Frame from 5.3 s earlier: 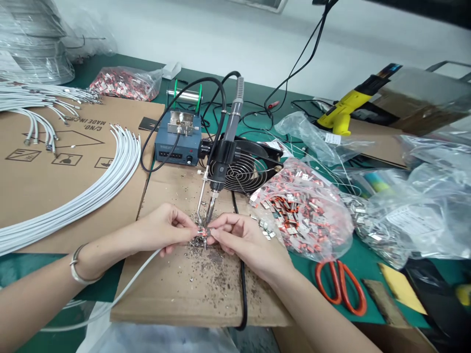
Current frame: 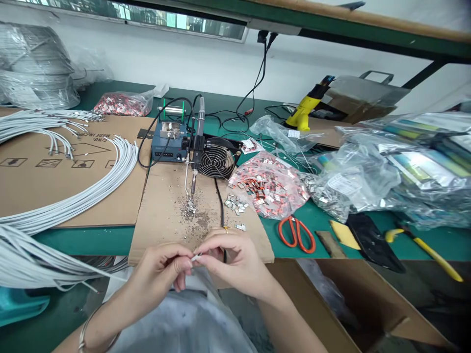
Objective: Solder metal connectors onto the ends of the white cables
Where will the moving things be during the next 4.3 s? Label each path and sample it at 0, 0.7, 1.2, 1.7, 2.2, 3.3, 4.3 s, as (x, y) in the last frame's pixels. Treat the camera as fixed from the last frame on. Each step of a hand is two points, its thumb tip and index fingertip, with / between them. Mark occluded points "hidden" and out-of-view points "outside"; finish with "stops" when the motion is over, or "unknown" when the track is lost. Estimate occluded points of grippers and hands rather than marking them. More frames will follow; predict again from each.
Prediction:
white cable: (114, 277) (113, 281) (116, 279) (120, 276) (118, 276) (123, 271) (113, 276)
left hand: (191, 257)/(190, 276) (191, 254)/(186, 275) (190, 251)/(191, 269) (195, 241)/(187, 263) (196, 250)/(193, 272) (200, 244)/(193, 263) (197, 253)/(187, 274)
right hand: (196, 257)/(193, 257) (194, 253)/(198, 261) (196, 252)/(201, 256) (201, 250)/(197, 253) (201, 253)/(190, 258) (199, 245)/(202, 253) (196, 250)/(197, 252)

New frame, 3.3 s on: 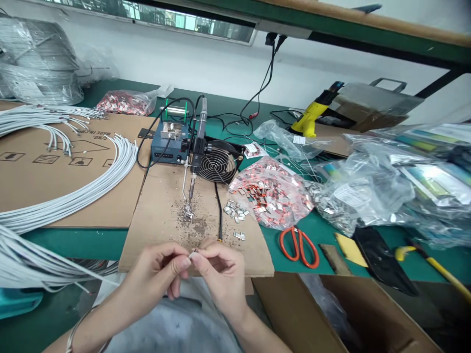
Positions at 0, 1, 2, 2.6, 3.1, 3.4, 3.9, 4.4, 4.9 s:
white cable: (109, 280) (98, 284) (101, 280) (91, 276) (137, 261) (135, 242) (138, 236) (137, 236) (137, 241)
small orange and silver connector: hidden hidden hidden hidden hidden (239, 195) (196, 210) (198, 203) (206, 209)
left hand: (194, 254)/(186, 274) (190, 263)/(179, 285) (189, 262)/(183, 284) (175, 250)/(174, 263) (174, 226)/(170, 229) (181, 207)/(178, 213) (186, 208)/(186, 218) (181, 203)/(184, 204) (183, 209)/(188, 212)
right hand: (194, 254)/(196, 264) (189, 260)/(191, 262) (194, 266)/(183, 266) (243, 195)/(239, 198) (242, 191)/(247, 193) (240, 194)/(243, 196) (197, 210)/(196, 210) (201, 203)/(202, 200) (210, 208)/(201, 206)

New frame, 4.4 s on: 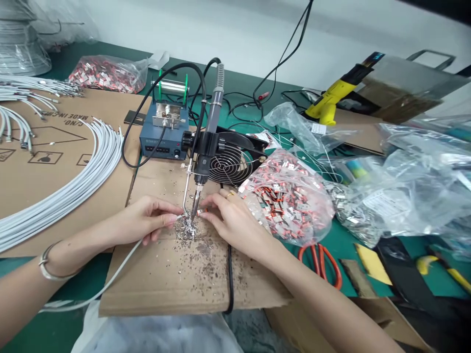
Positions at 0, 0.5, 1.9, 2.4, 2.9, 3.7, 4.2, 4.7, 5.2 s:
small orange and silver connector: (199, 213) (211, 224) (197, 220) stops
left hand: (179, 218)/(182, 214) (182, 226)/(187, 226) (188, 226)/(188, 236) (189, 227)/(189, 237) (189, 228)/(190, 239) (189, 224)/(188, 233) stops
right hand: (204, 213)/(205, 208) (217, 224)/(204, 220) (195, 221)/(194, 218) stops

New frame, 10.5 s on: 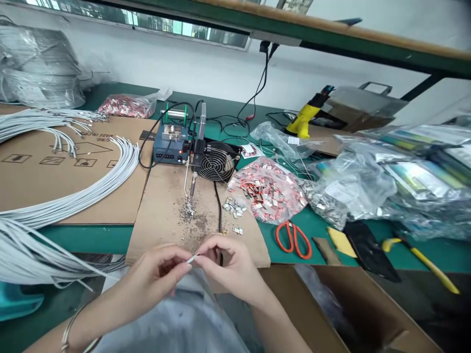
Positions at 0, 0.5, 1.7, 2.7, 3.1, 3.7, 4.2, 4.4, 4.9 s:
white cable: (99, 272) (99, 274) (101, 278) (94, 280) (90, 281) (92, 280) (99, 277) (102, 276) (98, 279)
left hand: (194, 265)/(195, 270) (188, 265)/(185, 285) (188, 257)/(191, 265) (187, 250)/(185, 259) (188, 252)/(178, 272) (186, 250)/(187, 259) (192, 251)/(184, 264) (192, 254)/(187, 267) (187, 256)/(185, 264)
right hand: (194, 256)/(195, 258) (192, 266)/(192, 264) (191, 249)/(199, 258) (190, 252)/(189, 259) (189, 249)/(181, 249) (189, 243)/(183, 242) (188, 245)/(192, 254) (188, 245)/(197, 257) (188, 252)/(190, 250)

